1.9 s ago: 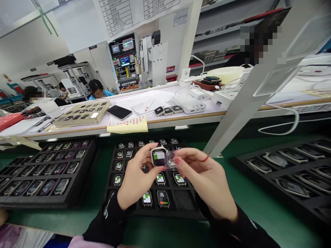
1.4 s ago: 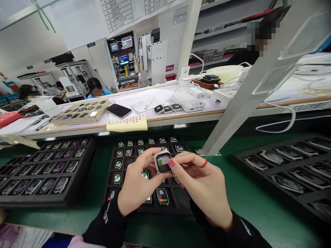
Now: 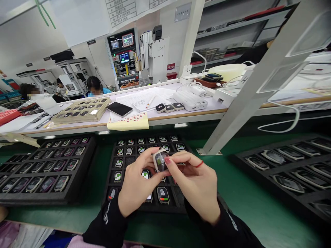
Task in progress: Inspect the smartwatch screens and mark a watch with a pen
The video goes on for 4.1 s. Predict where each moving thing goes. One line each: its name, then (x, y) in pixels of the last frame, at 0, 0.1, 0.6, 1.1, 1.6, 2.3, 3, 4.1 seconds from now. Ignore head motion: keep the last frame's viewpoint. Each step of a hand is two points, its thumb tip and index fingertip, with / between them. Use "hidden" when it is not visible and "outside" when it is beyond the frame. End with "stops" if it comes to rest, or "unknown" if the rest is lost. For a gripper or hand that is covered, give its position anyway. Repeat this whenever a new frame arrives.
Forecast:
silver smartwatch: (160, 161) (160, 161) (161, 164) (162, 165) (152, 170) (132, 193) (129, 195) (129, 195)
left hand: (167, 172)/(161, 151) (166, 173)/(160, 151) (165, 176)/(161, 154) (166, 175)/(160, 152) (152, 179)/(149, 160) (130, 200)/(133, 187) (124, 181)/(128, 180) (119, 169)/(123, 170)
right hand: (167, 158)/(169, 166) (166, 158)/(168, 165) (165, 155)/(152, 152) (167, 169)/(153, 154) (165, 167)/(156, 156) (194, 172)/(187, 165) (171, 187)/(165, 189) (147, 177)/(144, 185)

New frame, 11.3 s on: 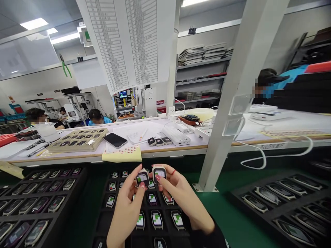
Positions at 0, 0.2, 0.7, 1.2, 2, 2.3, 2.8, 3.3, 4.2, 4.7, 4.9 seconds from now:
silver smartwatch: (142, 178) (141, 178) (140, 173) (137, 173) (136, 172) (136, 172) (134, 171) (134, 172) (135, 172) (138, 172) (144, 176)
silver smartwatch: (159, 175) (159, 173) (158, 170) (158, 169) (157, 168) (156, 169) (156, 170) (156, 172) (180, 241) (183, 247) (183, 247)
left hand: (143, 182)/(140, 166) (140, 177)/(138, 164) (141, 175)/(139, 161) (138, 174)/(135, 160) (138, 175)/(135, 160) (138, 175)/(135, 160) (140, 176)/(131, 159) (141, 178)/(132, 159) (141, 179)/(133, 159) (143, 181)/(135, 159) (148, 186)/(141, 162)
right hand: (154, 172)/(151, 166) (156, 170)/(152, 165) (163, 164)/(153, 163) (163, 163)/(153, 161) (157, 172)/(153, 159) (157, 172)/(153, 160) (158, 171)/(153, 162) (156, 173)/(153, 163) outside/(171, 223) (180, 218)/(171, 210) (168, 198)/(162, 191)

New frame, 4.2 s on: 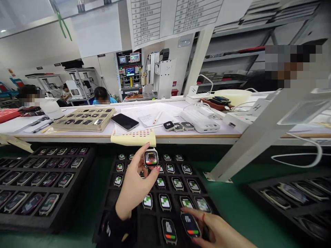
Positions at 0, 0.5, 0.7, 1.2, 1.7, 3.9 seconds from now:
silver smartwatch: (151, 158) (154, 159) (162, 164) (172, 175) (174, 172) (155, 125)
left hand: (157, 166)/(148, 143) (162, 170)/(151, 144) (168, 176)/(157, 148) (180, 193)/(173, 160) (190, 194)/(171, 154) (160, 132)/(157, 113)
right hand: (195, 233)/(180, 207) (196, 208)/(186, 198) (193, 191)/(186, 183) (192, 181)/(187, 188) (196, 185)/(191, 190) unknown

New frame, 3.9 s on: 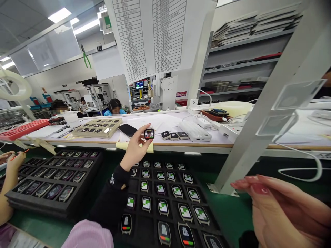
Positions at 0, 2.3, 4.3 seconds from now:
silver smartwatch: (149, 134) (152, 135) (158, 140)
left hand: (152, 139)/(150, 125) (156, 140)/(153, 128) (162, 146)/(157, 129)

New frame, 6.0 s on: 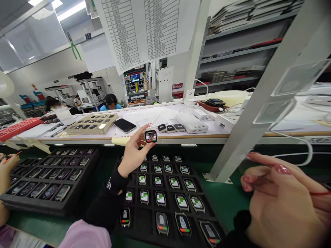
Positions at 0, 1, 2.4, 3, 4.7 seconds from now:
silver smartwatch: (151, 136) (170, 174) (170, 174) (152, 176) (116, 193)
clear screen film: hidden (173, 176) (171, 175) (152, 175) hidden
left hand: (156, 142)/(149, 124) (177, 187)/(168, 157) (174, 188)/(168, 158) (157, 183)/(150, 164) (121, 190)/(120, 181)
right hand: (266, 167)/(256, 165) (178, 174)/(177, 174) (176, 172)/(176, 177) (193, 163)/(188, 160) (139, 144)/(140, 147)

